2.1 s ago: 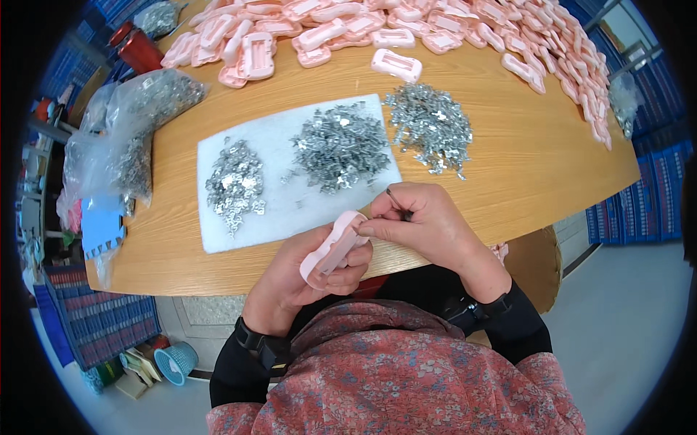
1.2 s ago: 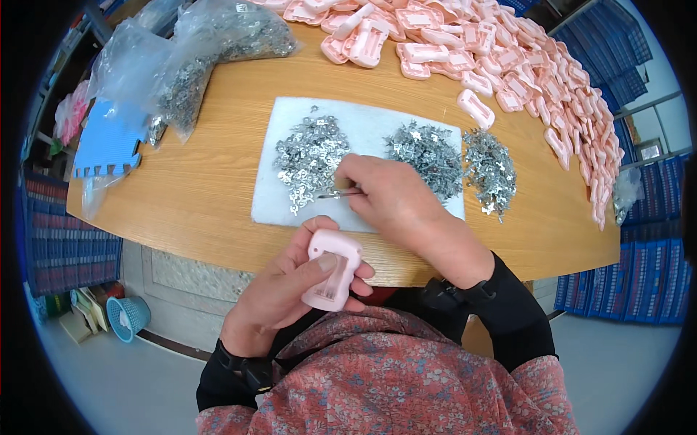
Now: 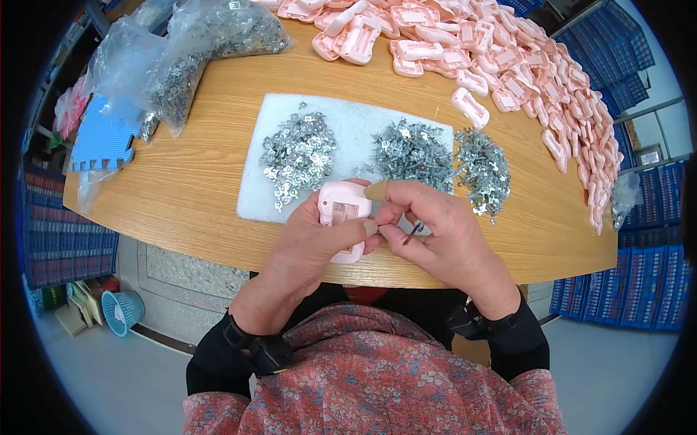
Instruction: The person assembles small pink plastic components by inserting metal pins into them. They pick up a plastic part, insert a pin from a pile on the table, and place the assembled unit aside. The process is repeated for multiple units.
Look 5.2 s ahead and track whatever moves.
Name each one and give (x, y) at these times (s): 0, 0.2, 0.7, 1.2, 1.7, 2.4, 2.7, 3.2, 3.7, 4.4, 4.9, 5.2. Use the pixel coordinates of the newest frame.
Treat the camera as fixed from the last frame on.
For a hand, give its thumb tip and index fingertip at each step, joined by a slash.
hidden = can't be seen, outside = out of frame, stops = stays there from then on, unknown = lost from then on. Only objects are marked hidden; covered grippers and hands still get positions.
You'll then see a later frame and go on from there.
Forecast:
pink plastic battery housing: (343, 221) (343, 222) (341, 219) (359, 237) (363, 238) (384, 249) (361, 251) (362, 262) (443, 286) hidden hidden hidden
pink plastic battery housing: (469, 107) (469, 107) (469, 107) (469, 107) (469, 107) (469, 107) (469, 107) (469, 107) (469, 107) (469, 107) (473, 114) (460, 83)
small screwdriver: (415, 229) (425, 217) (427, 203) (415, 213) (428, 219) (423, 220) (435, 223) (429, 230) (489, 279) (550, 280) (524, 242) (517, 236)
left hand: (371, 222)/(365, 186) (371, 226)/(366, 192) (371, 225)/(365, 190) (342, 196)/(379, 201) (349, 195)/(378, 199) (380, 237)/(387, 209) (376, 230)/(396, 225) (371, 238)/(399, 244) (429, 258)/(446, 259) (462, 219)/(457, 213) (462, 110)/(479, 103) (462, 89)/(459, 72)
right hand: (388, 235)/(379, 192) (389, 227)/(384, 191) (392, 223)/(391, 200) (385, 222)/(387, 196) (398, 219)/(404, 202) (395, 233)/(397, 220) (408, 230)/(405, 209) (401, 248)/(402, 231) (475, 283)/(466, 261) (552, 271)/(533, 272) (524, 236)/(508, 239) (520, 235)/(502, 239)

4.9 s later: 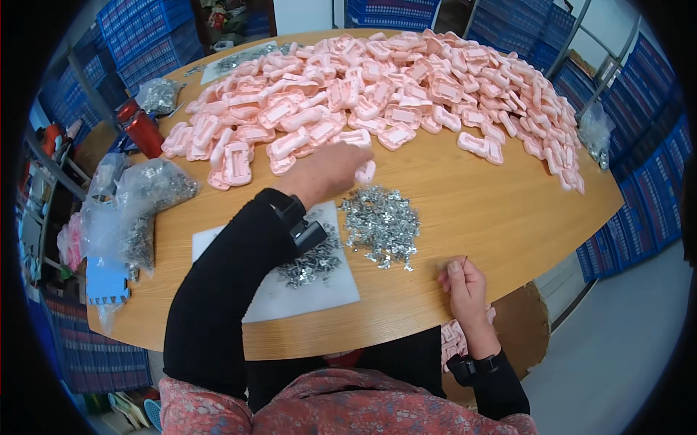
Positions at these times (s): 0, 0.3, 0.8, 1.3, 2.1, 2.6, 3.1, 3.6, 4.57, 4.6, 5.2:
pink plastic battery housing: (362, 170) (332, 151) (308, 305) (332, 330) (347, 312) (371, 321) (393, 296) (414, 301) (400, 305) stops
small screwdriver: (463, 264) (454, 261) (445, 267) (433, 276) (439, 215) (451, 227) stops
small metal contact pin: hidden hidden (405, 265) (406, 277) (399, 281) (399, 281) hidden hidden hidden hidden hidden
left hand: (350, 171)/(367, 153) (338, 155)/(330, 140) (310, 303)/(322, 270) (348, 332)/(357, 315) (363, 311)/(369, 296) (376, 330)/(380, 294) (392, 310)/(404, 275) (417, 312)/(428, 281) (482, 377)/(486, 369) (480, 377)/(484, 369) (456, 402)/(458, 396)
right hand: (454, 261)/(441, 270) (448, 263)/(435, 273) (428, 265)/(431, 258) (412, 275)/(418, 267) (444, 220)/(444, 219) unknown

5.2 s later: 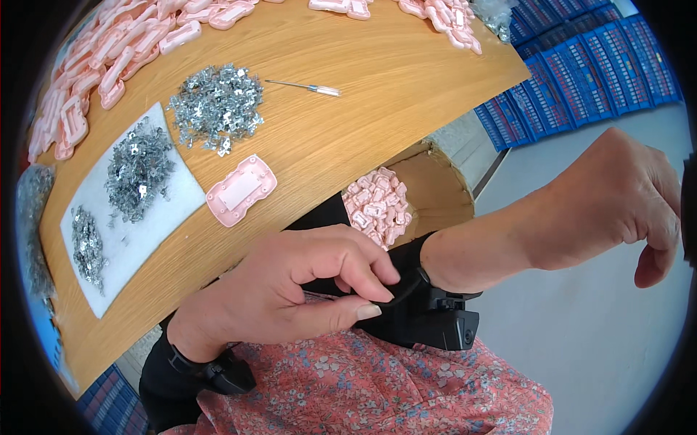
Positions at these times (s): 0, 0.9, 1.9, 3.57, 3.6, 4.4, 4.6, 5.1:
left hand: (373, 314)/(372, 305) (365, 275)/(373, 261) (348, 224)/(385, 209) (335, 321)/(309, 318) (329, 327)/(303, 323) unknown
right hand: (668, 213)/(668, 221) (668, 205)/(659, 227) (578, 47)/(595, 74) (154, 263)/(148, 259) (151, 263)/(145, 259) (144, 274)/(142, 273) (129, 301)/(119, 293) (125, 332)/(113, 315)

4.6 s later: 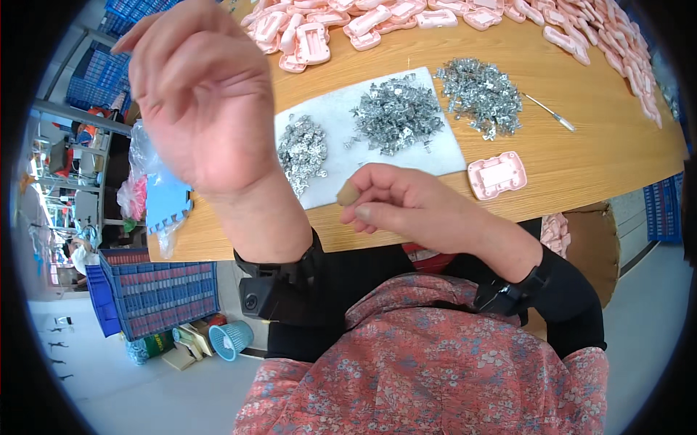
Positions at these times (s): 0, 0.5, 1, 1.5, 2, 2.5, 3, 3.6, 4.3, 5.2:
left hand: (135, 43)/(121, 67) (133, 64)/(126, 82) (144, 85)/(141, 76) (149, 93)/(149, 83) (172, 66)/(160, 70) (191, 57)/(184, 61) (205, 57)/(219, 46) (242, 22)/outside (297, 17)/(321, 17) (328, 7)/(345, 16)
right hand: (359, 213)/(345, 202) (335, 236)/(327, 216) (354, 247)/(352, 222) (365, 262)/(362, 233) (348, 237)/(344, 212) (343, 240)/(333, 219) (384, 217)/(358, 201) (386, 218)/(348, 197) (348, 269)/(340, 270) (329, 286)/(322, 293)

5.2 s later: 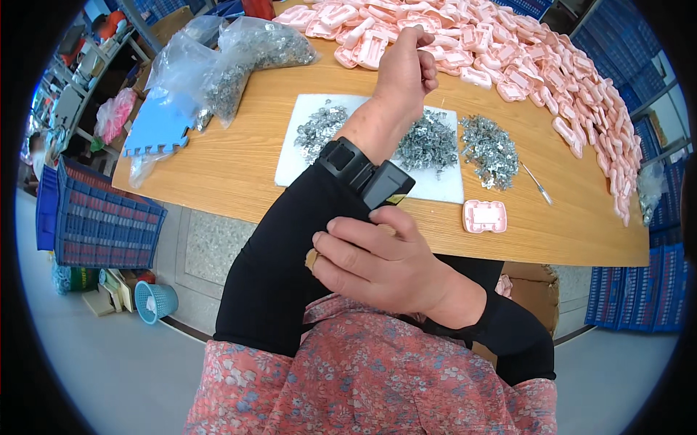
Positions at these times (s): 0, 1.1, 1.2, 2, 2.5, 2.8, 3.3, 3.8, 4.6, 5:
left hand: (421, 30)/(427, 44) outside/(373, 1) outside (389, 21)/(381, 32) (425, 68)/(413, 68) (428, 63)/(419, 75) (430, 68)/(431, 79) (421, 65)/(422, 75) (383, 34)/(389, 43) (390, 53)/(394, 61)
right hand: (333, 263)/(330, 267) (287, 304)/(286, 275) (278, 306)/(281, 280) (285, 317)/(304, 312) (279, 267)/(282, 258) (353, 264)/(359, 250) (366, 239)/(364, 231) (356, 253)/(349, 246) (389, 240)/(398, 228) (363, 238)/(375, 226)

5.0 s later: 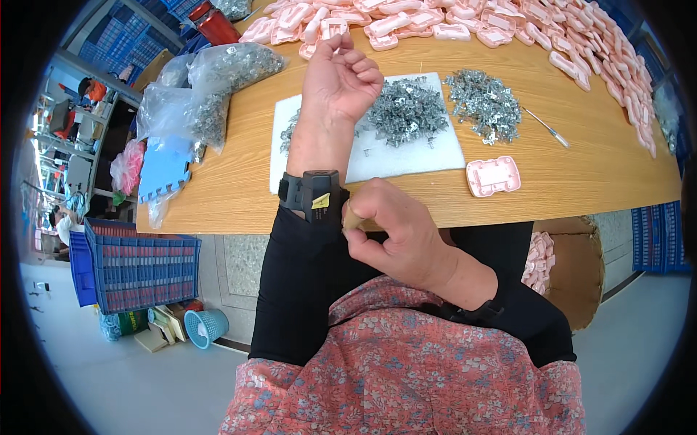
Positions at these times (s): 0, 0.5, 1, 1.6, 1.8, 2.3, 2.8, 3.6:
pink plastic battery housing: (452, 33) (452, 33) (452, 33) (452, 33) (452, 33) (452, 33) (452, 33) (465, 49)
left hand: (340, 36)/(346, 42) (348, 36)/(353, 43) (368, 40)/(368, 50) (372, 68)/(379, 80) (371, 92)/(374, 106) (331, 132)/(331, 146) (304, 172)/(301, 196) (312, 177)/(310, 195)
right hand: (352, 230)/(356, 216) (359, 222)/(365, 206) (561, 106)/(552, 96) (627, 112)/(618, 103) (608, 103)/(598, 97) (500, 156)/(512, 162) (543, 126)/(545, 123) (471, 63)/(468, 36)

